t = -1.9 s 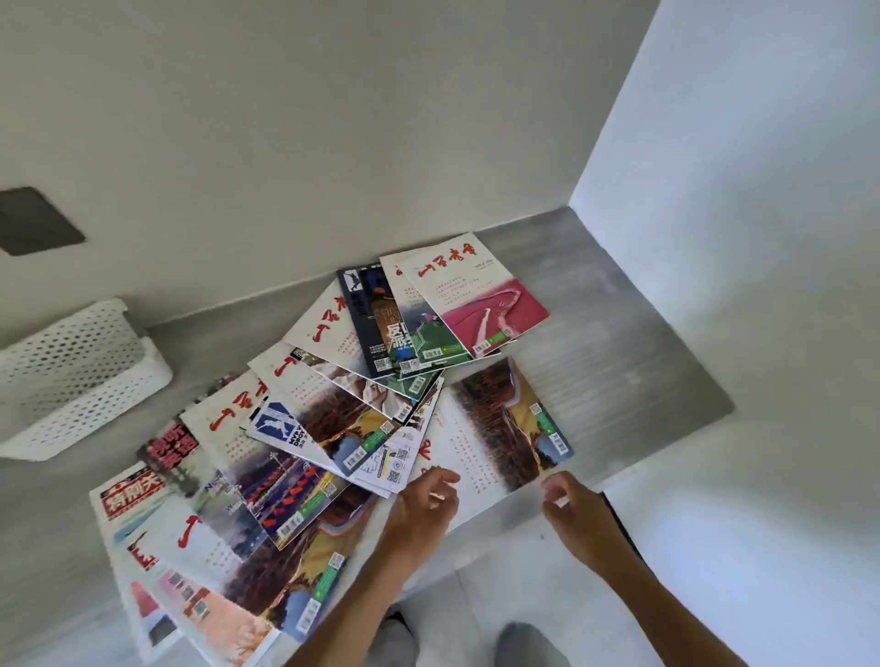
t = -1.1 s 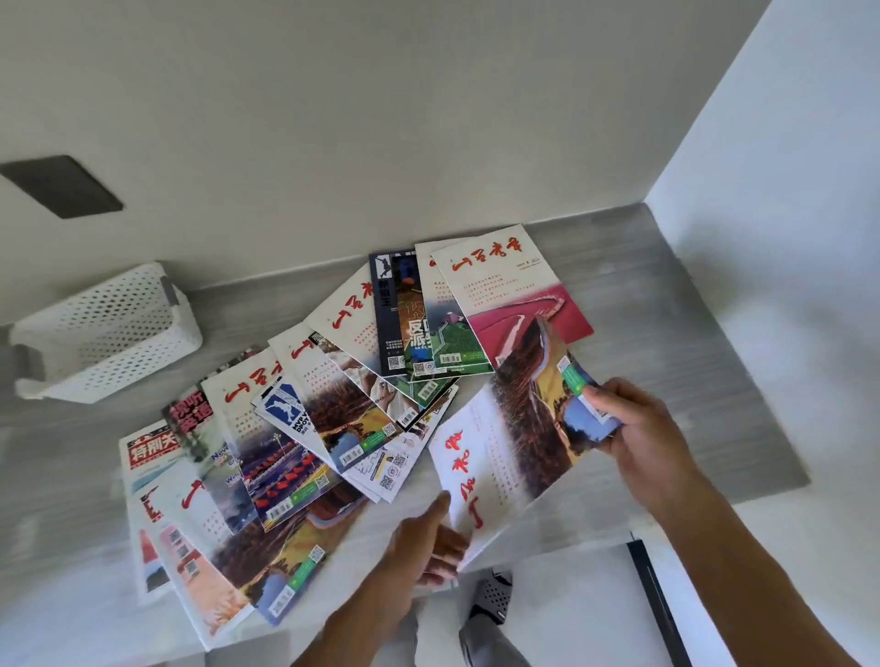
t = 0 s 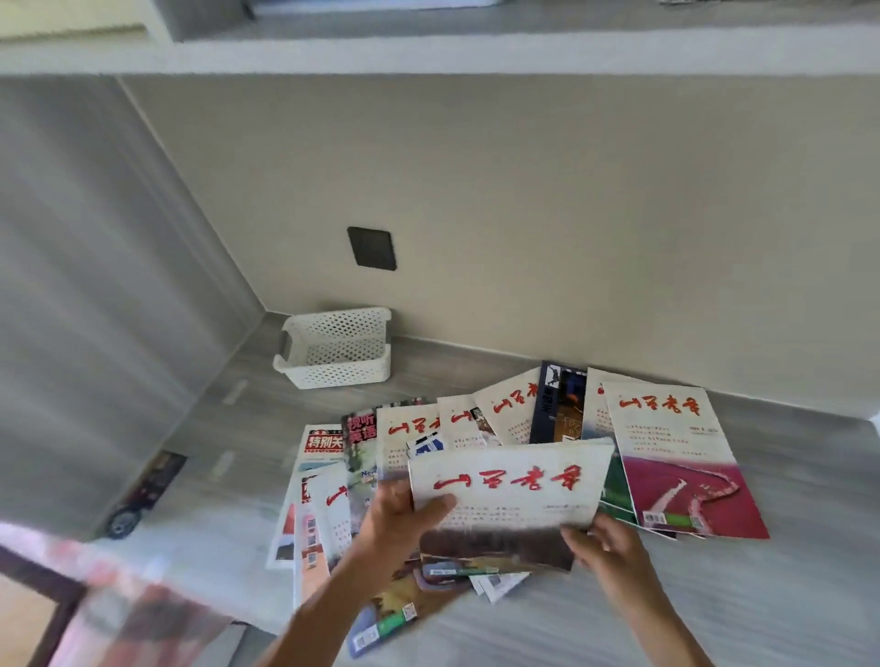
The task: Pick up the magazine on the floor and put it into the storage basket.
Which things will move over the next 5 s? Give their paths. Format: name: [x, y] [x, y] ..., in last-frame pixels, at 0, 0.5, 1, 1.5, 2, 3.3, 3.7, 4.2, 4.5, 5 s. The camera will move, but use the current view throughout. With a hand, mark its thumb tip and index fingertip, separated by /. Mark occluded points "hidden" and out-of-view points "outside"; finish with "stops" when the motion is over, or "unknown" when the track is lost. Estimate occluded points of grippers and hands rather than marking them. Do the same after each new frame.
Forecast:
white magazine with brown forest cover: [506, 509] [335, 324] [320, 312] [335, 316] stops
white magazine with pink cover: [681, 458] [681, 458] [681, 458] [681, 458] [681, 458] [426, 444] [379, 432] [352, 435] [310, 323] [316, 314]
left hand: [441, 494]/[449, 476] [247, 288]/[250, 289] [239, 285]/[243, 282] [287, 354]/[290, 334] [469, 462]/[482, 445] [378, 454]/[386, 428] [329, 446]/[338, 431] [290, 444]/[298, 432] [252, 339]/[246, 330] [274, 324]/[270, 312]
right hand: [558, 534]/[554, 513] [374, 345]/[372, 331] [325, 327]/[338, 310] [357, 404]/[366, 389] [564, 499]/[583, 483] [476, 441]/[474, 426] [414, 470]/[424, 429] [391, 425]/[391, 419] [353, 338]/[354, 329] [340, 342]/[346, 315]

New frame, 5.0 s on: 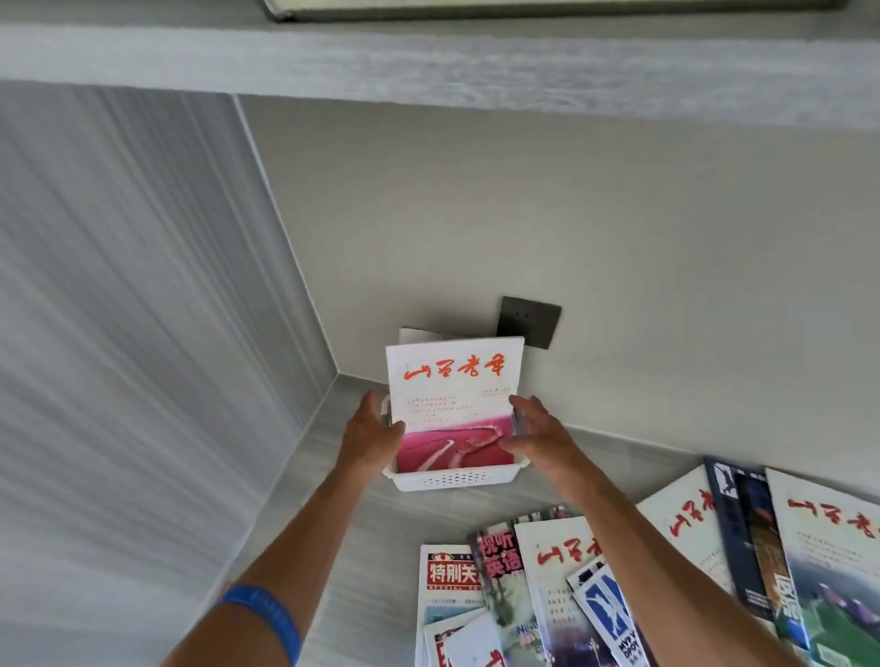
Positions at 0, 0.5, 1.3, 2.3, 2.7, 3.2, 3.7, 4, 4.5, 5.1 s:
white magazine with pink cover: [455, 408] [475, 424] [475, 424] [475, 424] [475, 424] hidden hidden hidden hidden hidden
white magazine with green landscape cover: [832, 578] [832, 578] outside [559, 573] [471, 392] [452, 396] stops
white magazine with brown forest cover: [674, 638] [674, 638] [674, 638] [674, 638] [674, 638] [674, 638] [674, 638] [674, 638] [662, 619] [560, 572]
left hand: [404, 424]/[392, 404] [602, 602]/[604, 555] outside/[662, 626] [496, 582]/[514, 580] [398, 407]/[405, 408] [440, 478]/[425, 447] outside/[569, 641] outside/[598, 642] [671, 641]/[657, 621] [545, 634]/[563, 599]
right hand: [500, 455]/[499, 413] [763, 656]/[750, 613] outside [662, 597]/[647, 594] [544, 391]/[539, 392] [587, 526]/[582, 499] outside/[690, 634] outside/[697, 657] outside [631, 645]/[605, 565]

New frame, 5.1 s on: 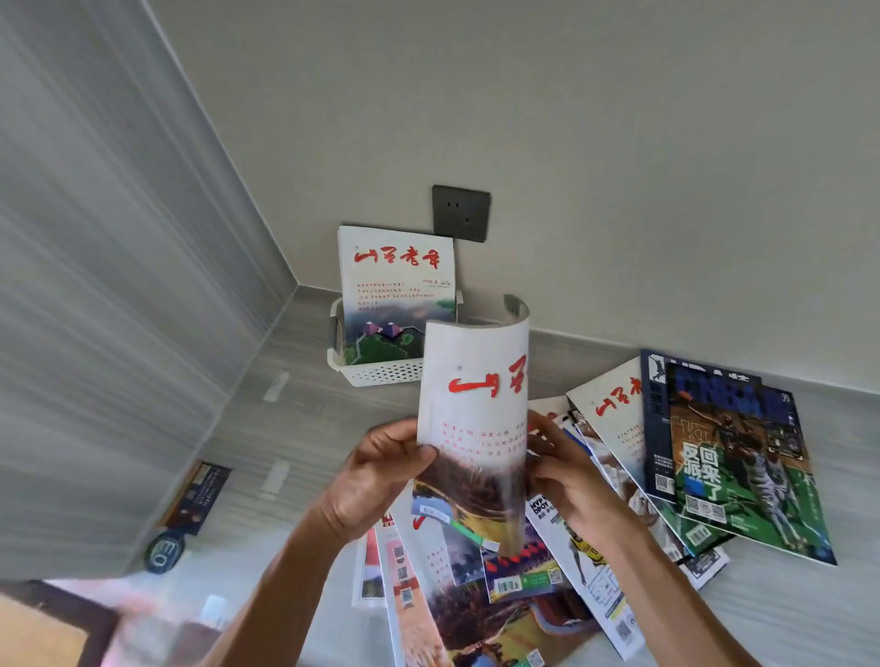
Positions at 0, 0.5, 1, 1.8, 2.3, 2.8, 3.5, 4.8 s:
white magazine with brown forest cover: [474, 429] [397, 380] [397, 288] [402, 282] stops
white magazine with purple night scene cover: [520, 571] [520, 571] [520, 571] [499, 461] [471, 460] [450, 432] [380, 287] [391, 307]
left hand: [432, 455]/[453, 431] [330, 384]/[337, 376] [330, 282]/[297, 287] [441, 489]/[457, 488] [450, 467]/[459, 462] [380, 444]/[387, 434] [333, 314]/[320, 299] [346, 323]/[342, 334]
right hand: [522, 476]/[512, 420] [466, 397]/[457, 383] [431, 310]/[474, 286] [501, 526]/[509, 506] [509, 495]/[524, 442] [517, 457]/[505, 451] [441, 315]/[440, 297] [453, 394]/[431, 373]

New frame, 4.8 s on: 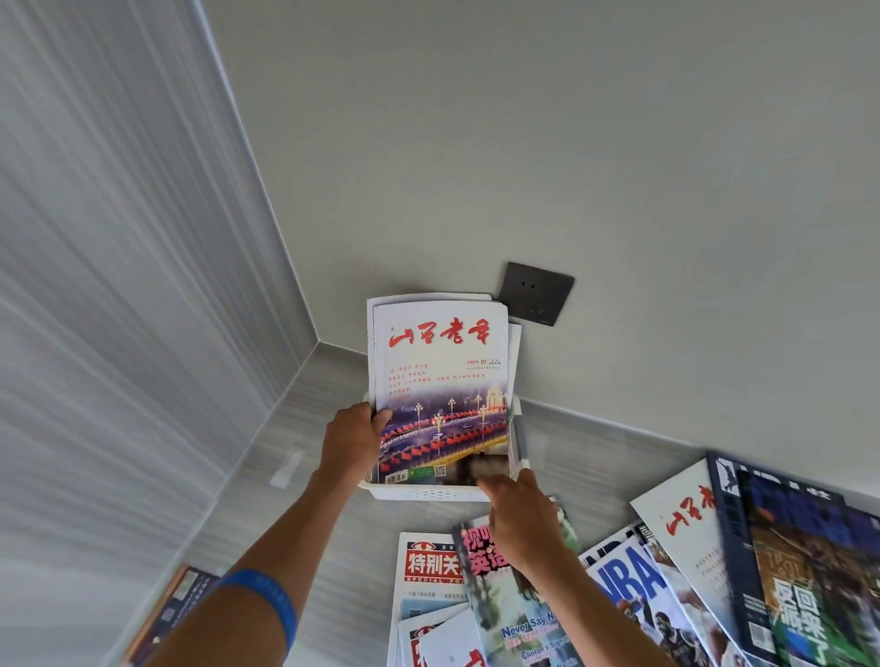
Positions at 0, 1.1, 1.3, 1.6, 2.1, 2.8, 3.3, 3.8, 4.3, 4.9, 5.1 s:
white magazine with green landscape cover: [694, 536] [694, 536] [710, 585] [729, 596] [583, 608] [440, 383] [449, 396] stops
white magazine with brown forest cover: [454, 644] [454, 644] [454, 644] [454, 644] [454, 644] [454, 644] [454, 644] [454, 644] outside outside [482, 641]
left hand: [386, 407]/[377, 416] outside/[625, 635] outside/[627, 654] outside/[656, 664] [548, 614]/[570, 586] [370, 372]/[381, 363] [493, 637]/[483, 595] outside outside outside outside
right hand: [508, 504]/[479, 472] outside/[738, 630] outside/[742, 638] outside/[760, 661] [647, 627]/[658, 560] [500, 385]/[497, 372] outside/[647, 632] outside outside outside outside

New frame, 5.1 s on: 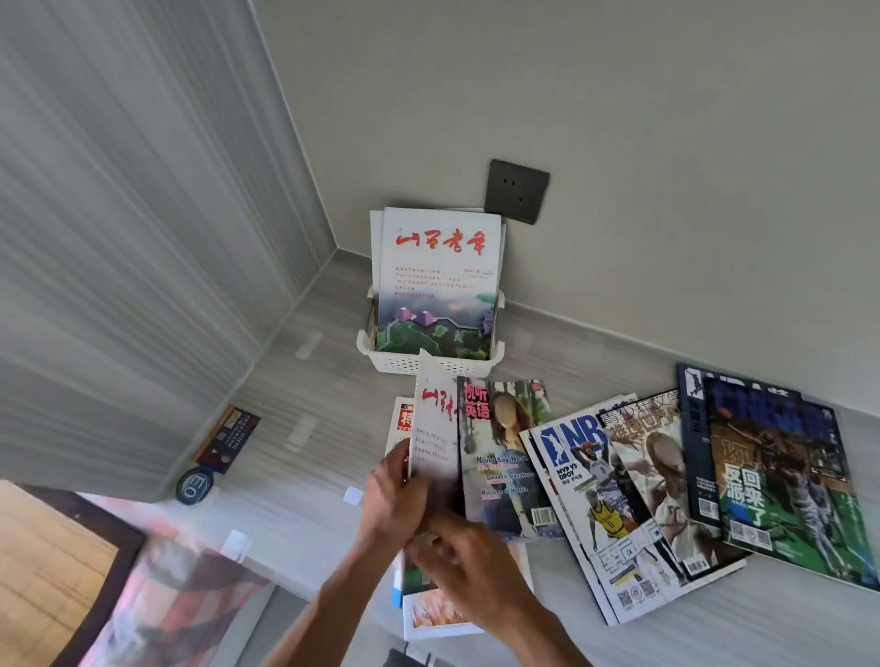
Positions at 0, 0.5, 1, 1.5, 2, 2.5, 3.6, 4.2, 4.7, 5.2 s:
white magazine with brown forest cover: [440, 447] [423, 338] [434, 240] [447, 217] stops
magazine with woman on cover: [507, 459] [507, 459] [507, 459] [507, 459] [513, 456] [523, 444] [442, 290] stops
magazine with orange field cover: [447, 591] [447, 591] [447, 591] [447, 591] [447, 591] [447, 591] [469, 532] [471, 558] [481, 446] [455, 391]
left hand: [426, 478]/[434, 460] [362, 350]/[368, 338] [377, 258]/[376, 245] [430, 476]/[439, 453] [496, 492]/[501, 473] [496, 496]/[509, 488] [435, 473]/[430, 448] [431, 513]/[450, 499] [413, 436]/[427, 429] [386, 372]/[399, 363]
right hand: [423, 523]/[423, 504] [487, 365]/[480, 353] [486, 269]/[486, 257] [537, 501]/[529, 483] [534, 589]/[526, 552] [556, 486]/[554, 463] [522, 530]/[531, 511] [516, 572]/[521, 567] [528, 480]/[525, 472] [506, 394]/[501, 388]

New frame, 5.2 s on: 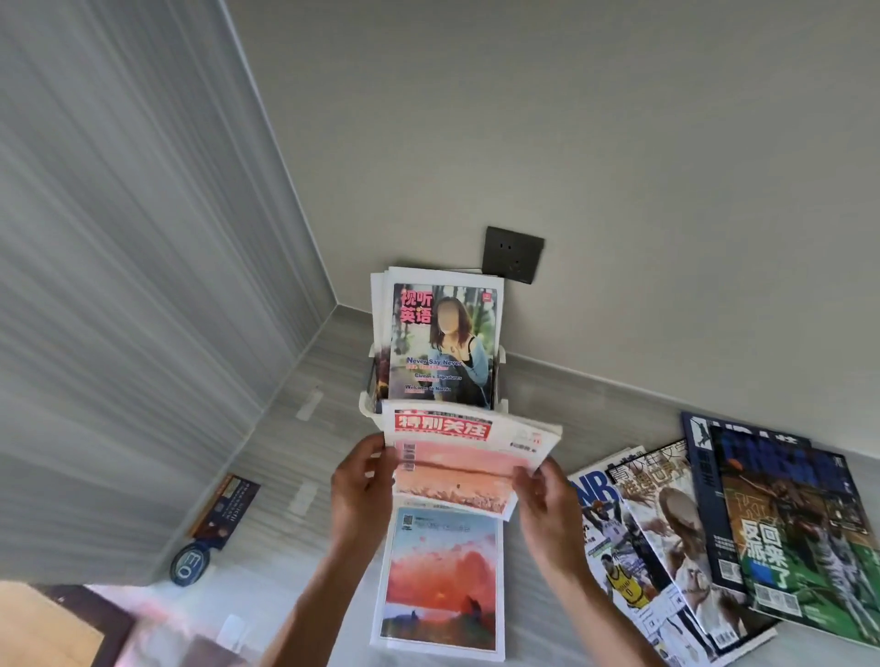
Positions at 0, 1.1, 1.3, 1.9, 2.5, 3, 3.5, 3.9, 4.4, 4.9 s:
white magazine with brown forest cover: [444, 276] [444, 276] [444, 276] [444, 276] [444, 276] [444, 276] [441, 390] [450, 390] [439, 400] [444, 340]
magazine with orange field cover: [461, 461] [436, 350] [436, 350] [436, 350] hidden hidden hidden hidden hidden hidden
magazine with red sunset cover: [443, 571] [443, 571] [465, 549] [444, 329] [434, 362] [434, 362] [441, 484] [445, 477] [439, 496] [444, 424]
white perforated plastic basket: [433, 395] [433, 395] [433, 395] [433, 395] [431, 416] [432, 552] [432, 552] [432, 552] [432, 552] [437, 474]
left hand: [390, 443]/[404, 435] [402, 552]/[411, 550] [426, 538]/[439, 531] [386, 333]/[391, 325] [392, 446]/[402, 420] [370, 556]/[376, 539] [405, 448]/[379, 411] [416, 448]/[390, 414] [388, 472]/[361, 447] [378, 477]/[384, 446]
right hand: [513, 461]/[508, 455] [490, 599]/[488, 582] [480, 573]/[499, 557] [493, 349]/[484, 343] [475, 445]/[470, 431] [500, 540]/[504, 534] [474, 447]/[489, 417] [471, 443]/[482, 414] [485, 462]/[505, 436] [500, 493]/[502, 471]

